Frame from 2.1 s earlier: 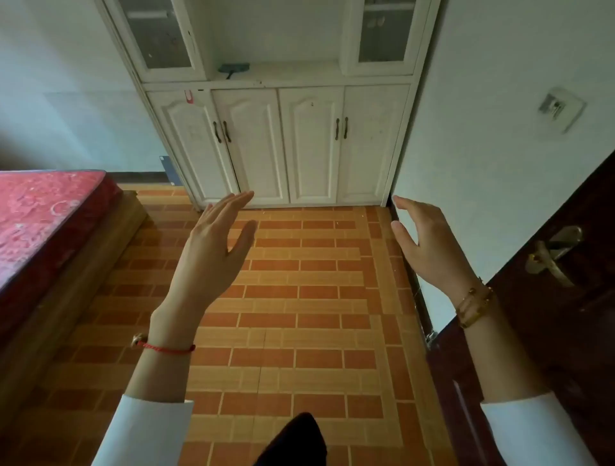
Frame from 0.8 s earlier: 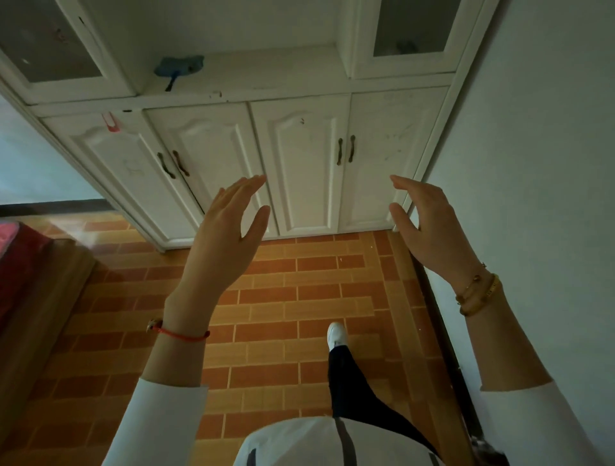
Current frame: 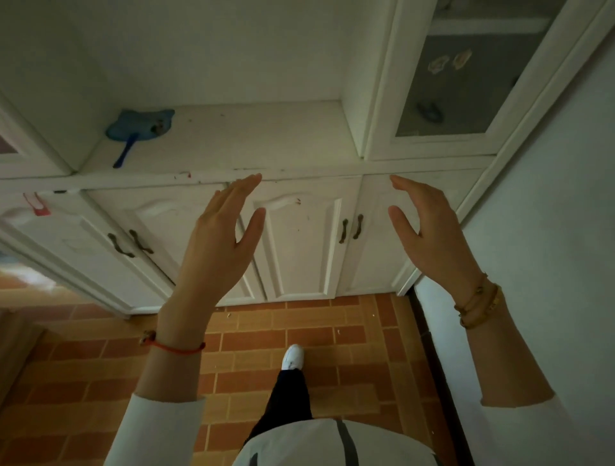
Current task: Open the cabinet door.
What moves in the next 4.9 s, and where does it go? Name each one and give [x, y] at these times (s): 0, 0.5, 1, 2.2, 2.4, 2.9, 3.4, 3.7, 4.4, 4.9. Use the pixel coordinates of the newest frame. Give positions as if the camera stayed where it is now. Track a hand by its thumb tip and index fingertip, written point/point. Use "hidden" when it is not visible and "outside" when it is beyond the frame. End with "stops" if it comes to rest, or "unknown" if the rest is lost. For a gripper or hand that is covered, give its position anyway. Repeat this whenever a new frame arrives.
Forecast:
white cabinet door with glass pane: [466, 72] [466, 72] [466, 72] [466, 72] outside outside outside outside outside outside
left hand: [261, 210]/[255, 176] [260, 110]/[263, 86] [302, 58]/[307, 33] outside outside outside outside outside outside outside
right hand: [392, 207]/[394, 177] [362, 130]/[371, 110] [388, 81]/[400, 58] outside outside outside outside outside outside unknown

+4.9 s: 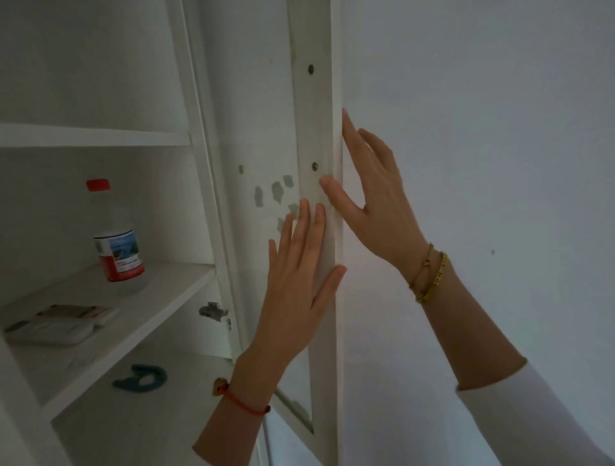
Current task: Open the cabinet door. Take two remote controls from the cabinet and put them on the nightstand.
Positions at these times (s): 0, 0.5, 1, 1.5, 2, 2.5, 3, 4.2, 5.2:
white cabinet door with glass pane: [269, 144] [301, 144] [318, 147] [331, 148] [336, 164] stops
white remote with display screen: [46, 332] [46, 332] [46, 332] [46, 332] [46, 332] [46, 332] [46, 332] [69, 310] [165, 382]
white remote with many buttons: [79, 314] [79, 314] [79, 314] [79, 314] [79, 314] [79, 314] [79, 314] [83, 291] [182, 341]
left hand: [342, 261]/[315, 208] [377, 238]/[356, 196] [375, 223]/[366, 190] [372, 224]/[366, 189] [312, 234]/[298, 208] [176, 308]/[145, 286] [93, 320]/[47, 311] [66, 315]/[32, 319] [188, 392]/[152, 394]
right hand: [326, 174]/[351, 114] [372, 166]/[385, 122] [379, 161]/[386, 128] [378, 161]/[385, 131] [353, 182]/[348, 158] [233, 249]/[222, 231] [119, 291]/[113, 278] [85, 287]/[84, 288] [199, 337]/[180, 330]

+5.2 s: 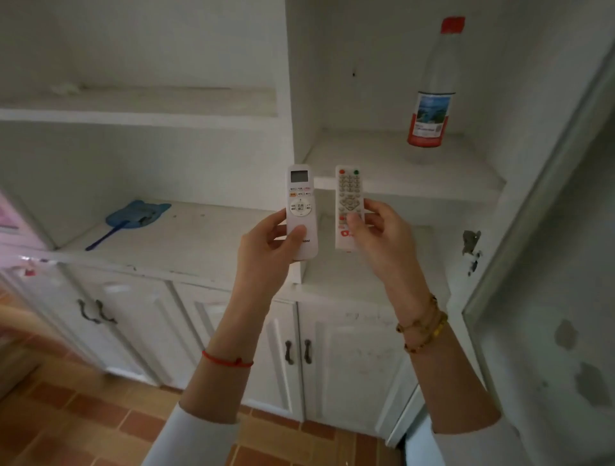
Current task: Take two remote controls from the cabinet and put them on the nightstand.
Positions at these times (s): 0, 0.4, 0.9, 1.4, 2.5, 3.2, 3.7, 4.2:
white remote with display screen: [302, 211] [244, 274] [173, 337] [67, 388] hidden hidden hidden hidden
white remote with many buttons: [349, 208] [309, 258] [236, 311] [150, 348] outside hidden hidden hidden
left hand: [300, 230]/[294, 210] [246, 296]/[236, 270] [176, 366]/[163, 337] [75, 422]/[54, 392] unknown
right hand: [349, 212]/[357, 200] [309, 268]/[316, 248] [236, 322]/[243, 298] [149, 359]/[153, 336] outside unknown

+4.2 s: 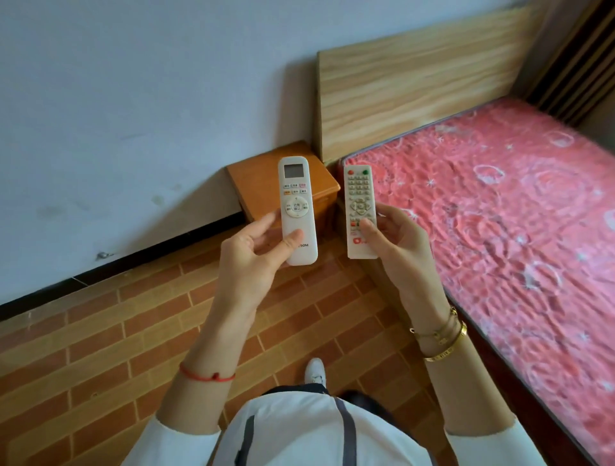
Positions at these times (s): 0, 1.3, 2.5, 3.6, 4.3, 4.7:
white remote with display screen: [298, 210] [262, 88] [259, 177] [261, 182] [260, 170] [260, 170]
white remote with many buttons: [360, 211] [281, 81] [267, 174] [269, 179] [267, 167] [267, 167]
left hand: [305, 236]/[283, 206] [270, 93]/[254, 92] [263, 180]/[255, 180] [264, 186]/[255, 185] [256, 155]/[249, 152] [244, 118]/[237, 113]
right hand: [362, 219]/[366, 202] [282, 82]/[283, 81] [269, 175]/[271, 173] [270, 181]/[273, 177] [279, 144]/[280, 139] [277, 106]/[276, 98]

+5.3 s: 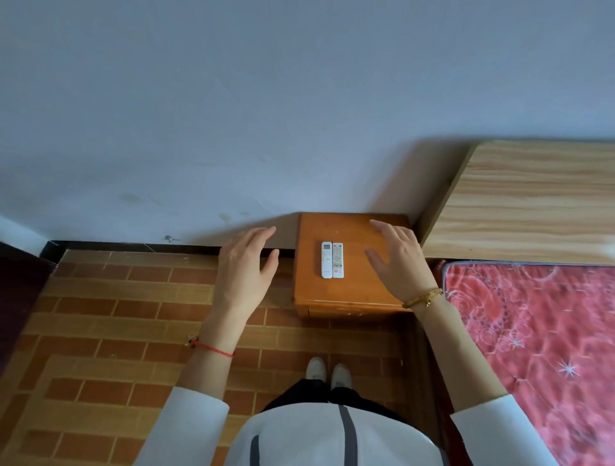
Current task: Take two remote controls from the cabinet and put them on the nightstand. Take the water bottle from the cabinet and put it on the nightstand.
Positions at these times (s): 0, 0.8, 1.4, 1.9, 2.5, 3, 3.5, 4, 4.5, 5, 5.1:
left hand: [274, 251]/[270, 230] [151, 327]/[132, 302] outside outside outside unknown
right hand: [366, 246]/[373, 221] [255, 262]/[249, 236] outside outside outside outside unknown

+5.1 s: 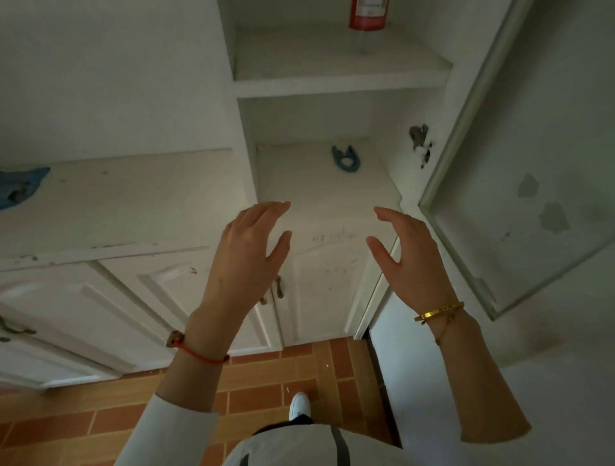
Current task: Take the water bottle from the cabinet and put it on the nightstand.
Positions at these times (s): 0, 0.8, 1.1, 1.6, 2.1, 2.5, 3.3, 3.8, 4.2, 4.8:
water bottle with red cap: [368, 17] [368, 17] [368, 17] [376, 1] [353, 9] outside [165, 83] [22, 192] outside outside
left hand: [287, 233]/[286, 204] outside outside outside outside outside [150, 105]/[120, 45] outside outside outside
right hand: [369, 239]/[376, 210] outside outside [390, 18]/[384, 15] [388, 21]/[373, 22] [360, 25]/[344, 37] [215, 132]/[196, 144] [58, 255]/[32, 268] outside outside

